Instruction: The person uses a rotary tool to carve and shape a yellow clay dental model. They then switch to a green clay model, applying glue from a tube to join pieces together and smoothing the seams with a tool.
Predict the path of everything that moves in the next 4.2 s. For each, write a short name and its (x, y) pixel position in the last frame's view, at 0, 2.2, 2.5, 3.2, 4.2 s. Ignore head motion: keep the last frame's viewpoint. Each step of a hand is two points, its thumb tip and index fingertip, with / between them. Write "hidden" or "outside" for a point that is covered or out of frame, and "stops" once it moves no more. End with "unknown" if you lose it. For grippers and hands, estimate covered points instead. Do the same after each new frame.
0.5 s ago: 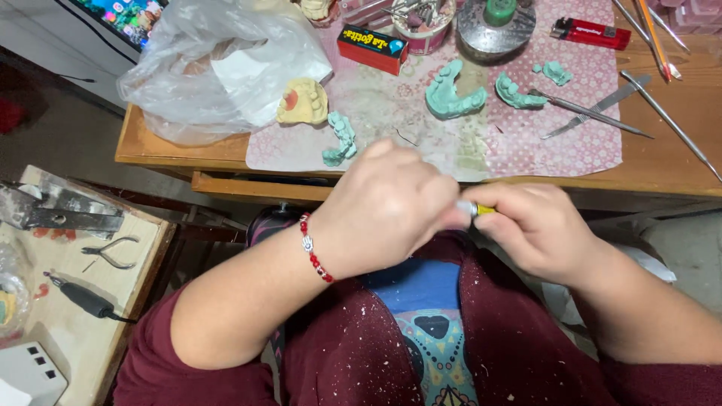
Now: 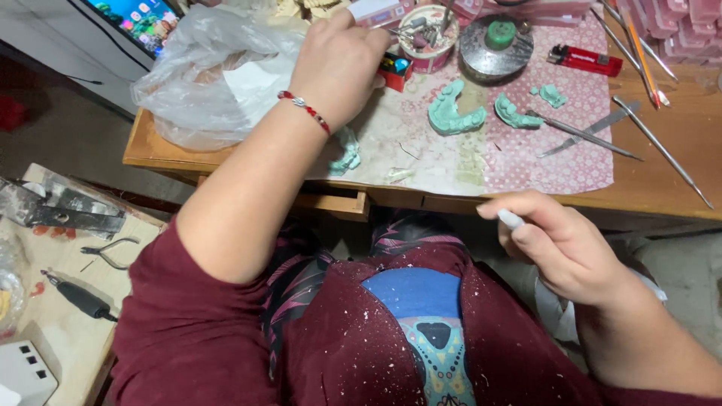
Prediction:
left hand: (376, 73)/(372, 61) (296, 198)/(287, 182) (288, 204)/(288, 203) (247, 232)/(258, 245) (264, 241)/(259, 230)

